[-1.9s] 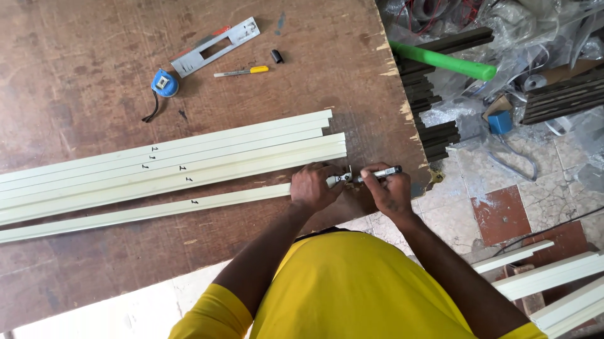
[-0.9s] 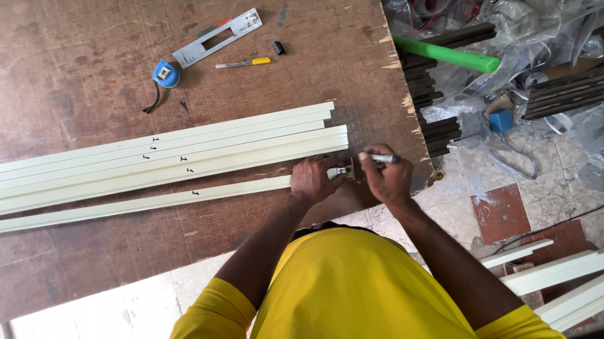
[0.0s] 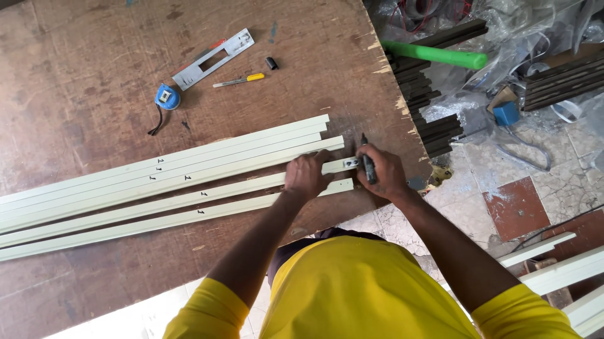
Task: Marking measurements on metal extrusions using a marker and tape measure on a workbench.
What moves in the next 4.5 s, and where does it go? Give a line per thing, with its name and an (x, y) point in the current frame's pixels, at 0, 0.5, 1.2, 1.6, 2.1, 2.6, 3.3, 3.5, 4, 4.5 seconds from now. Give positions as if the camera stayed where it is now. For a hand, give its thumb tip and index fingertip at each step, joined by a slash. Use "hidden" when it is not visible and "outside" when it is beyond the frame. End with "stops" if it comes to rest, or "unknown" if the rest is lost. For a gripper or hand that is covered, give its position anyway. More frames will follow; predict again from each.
black marker pen: (368, 163) (383, 154) (370, 155) (375, 165) (360, 149) (381, 143) (356, 145) (371, 136) (361, 156) (385, 151)
small metal bracket: (351, 163) (345, 162) (339, 163) (356, 166) (347, 152) (342, 152) (335, 152) (341, 152) (347, 162) (368, 154)
cream metal extrusion marked 1: (204, 195) (201, 197) (199, 196) (201, 205) stops
cream metal extrusion marked 1: (187, 178) (187, 178) (187, 178) (187, 178) (193, 186) (191, 188) (190, 187) (188, 187) (193, 194) (195, 197)
left hand: (333, 177)/(324, 157) (346, 168)/(342, 157) (347, 170)/(342, 157) (341, 169)/(337, 151) (338, 161)/(339, 144) (343, 158)/(336, 148) (343, 160)/(337, 145) (342, 161)/(335, 147) (339, 166)/(342, 157) (299, 153)/(303, 143)
right hand: (361, 166)/(360, 154) (364, 153)/(363, 149) (356, 157)/(360, 153) (361, 166)/(365, 156) (346, 156)/(354, 140) (360, 142)/(359, 136) (347, 152)/(347, 142) (350, 141)/(356, 138) (351, 164)/(357, 148) (373, 158)/(377, 147)

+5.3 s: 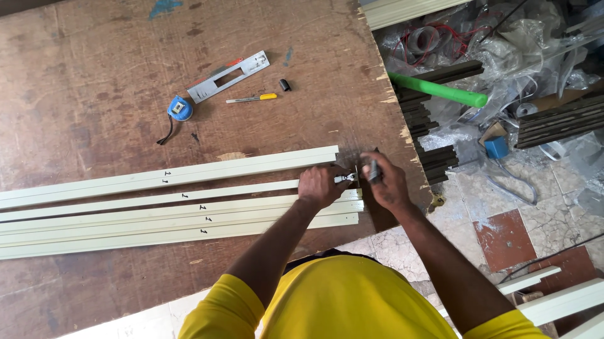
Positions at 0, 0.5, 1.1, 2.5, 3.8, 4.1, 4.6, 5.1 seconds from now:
black marker pen: (373, 169) (387, 167) (370, 169) (378, 163) (367, 173) (372, 159) (381, 148) (364, 154)
small metal bracket: (347, 178) (354, 173) (349, 174) (353, 170) (354, 171) (358, 161) (341, 159) (336, 160)
cream metal extrusion marked 1: (185, 196) (192, 194) (192, 194) (199, 203) stops
cream metal extrusion marked 1: (165, 181) (165, 181) (165, 181) (194, 188) (193, 190) (204, 191) stops
cream metal extrusion marked 1: (168, 172) (168, 172) (168, 172) (168, 172) (168, 172) (175, 182) (181, 180) (180, 178)
left hand: (349, 184)/(346, 172) (356, 179)/(352, 169) (353, 180)/(350, 170) (355, 174)/(352, 164) (350, 175)/(348, 163) (329, 167)/(319, 149) (342, 164)/(338, 154) (342, 168)/(337, 155)
right hand: (363, 174)/(362, 160) (370, 167)/(373, 165) (361, 174)/(363, 166) (369, 169)/(366, 154) (363, 171)/(368, 158) (364, 160)/(368, 151) (362, 148)/(359, 144) (353, 161)/(353, 150)

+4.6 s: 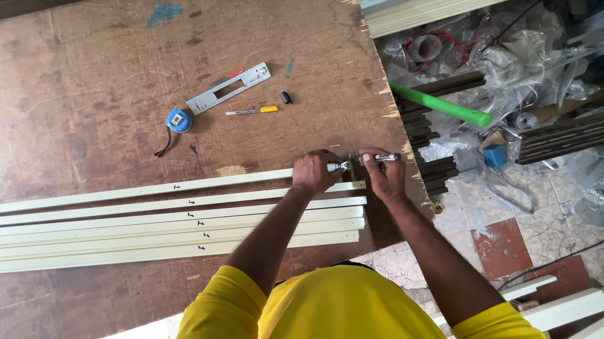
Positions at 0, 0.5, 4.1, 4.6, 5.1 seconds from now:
black marker pen: (381, 157) (364, 163) hidden hidden hidden
small metal bracket: (341, 166) (336, 167) (279, 139) stops
cream metal extrusion marked 1: (176, 187) (176, 185) (119, 171) stops
bundle of cream extrusions marked 2: hidden hidden outside (602, 288) (65, 141)
left hand: (342, 172)/(337, 161) (341, 175)/(337, 162) outside (514, 285)/(518, 194) (264, 169)/(283, 141)
right hand: (362, 157)/(359, 152) (353, 169)/(353, 159) outside unknown

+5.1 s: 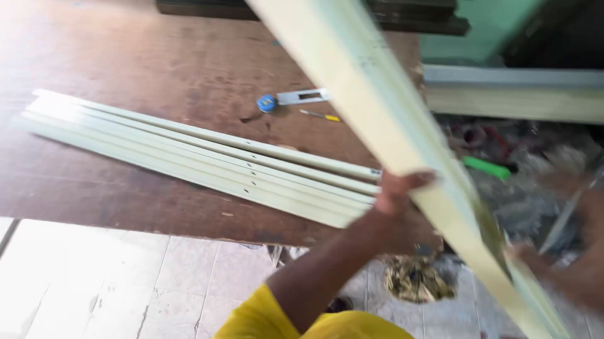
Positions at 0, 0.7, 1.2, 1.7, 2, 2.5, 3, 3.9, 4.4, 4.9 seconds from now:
black marker pen: hidden (352, 109) (333, 65) (383, 129) (420, 176) (423, 187) (407, 188) (410, 178) (400, 177) (416, 191)
small metal bracket: (377, 173) (377, 173) (377, 173) (377, 173) (377, 173) (400, 196) (382, 200) (381, 198) (379, 200) (399, 198)
cream metal extrusion marked 1: (249, 144) (249, 144) (249, 144) (249, 144) (260, 172) (249, 161) (255, 155) (246, 158) (240, 161) (254, 152)
bundle of cream extrusions marked 2: (387, 104) (192, 70) (183, 53) (253, 62) stops
left hand: (428, 174)/(435, 161) (186, 92)/(207, 80) (212, 95)/(210, 93) (267, 153)/(267, 141) (327, 176)/(332, 164) (346, 182)/(351, 163) (356, 181)/(361, 173) (387, 196)/(384, 178) (385, 195)/(375, 183) (385, 188)/(393, 171)

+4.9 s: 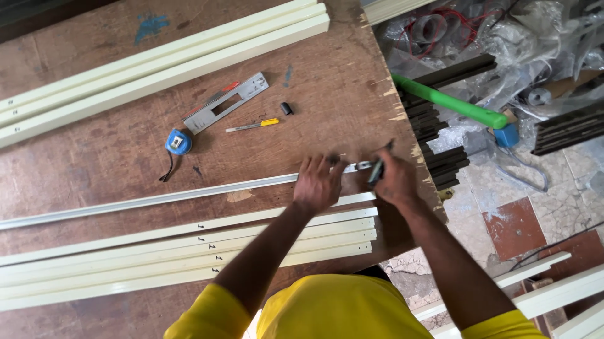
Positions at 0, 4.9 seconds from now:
small metal bracket: (363, 165) (357, 206)
cream metal extrusion marked 1: (172, 197) (157, 187)
left hand: (342, 184)/(345, 161) outside

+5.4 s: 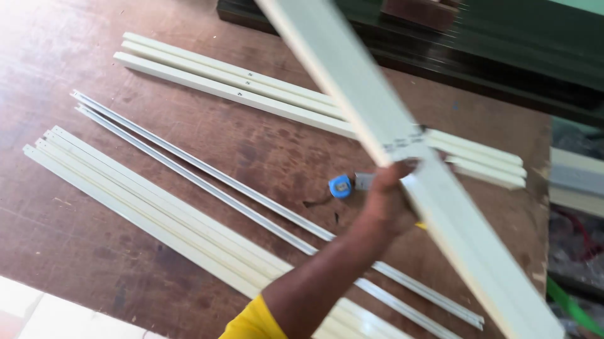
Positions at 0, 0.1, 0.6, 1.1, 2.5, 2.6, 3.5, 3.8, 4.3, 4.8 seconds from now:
black marker pen: hidden hidden (427, 88) (393, 88) outside outside outside outside outside outside
small metal bracket: hidden hidden hidden hidden outside outside (531, 334) (522, 332) (537, 332) outside
cream metal extrusion marked 1: (263, 258) (263, 258) (263, 258) (263, 258) (263, 258) (263, 258) (263, 258) (263, 258) (263, 258) (289, 224)
cream metal extrusion marked 1: (255, 216) (255, 216) (255, 216) (255, 216) (315, 235) (320, 236) (332, 237) (333, 238) (357, 236) (365, 234)
bundle of flat cream extrusions: (404, 146) (338, 129) (269, 55) (264, 61) (401, 110) stops
left hand: (415, 167)/(430, 142) (340, 147)/(364, 131) (259, 70)/(265, 73) (327, 124)/(314, 121) outside/(526, 315) outside/(528, 319) outside/(513, 317) outside/(494, 314) (490, 316)/(509, 304) (482, 329)/(469, 304)

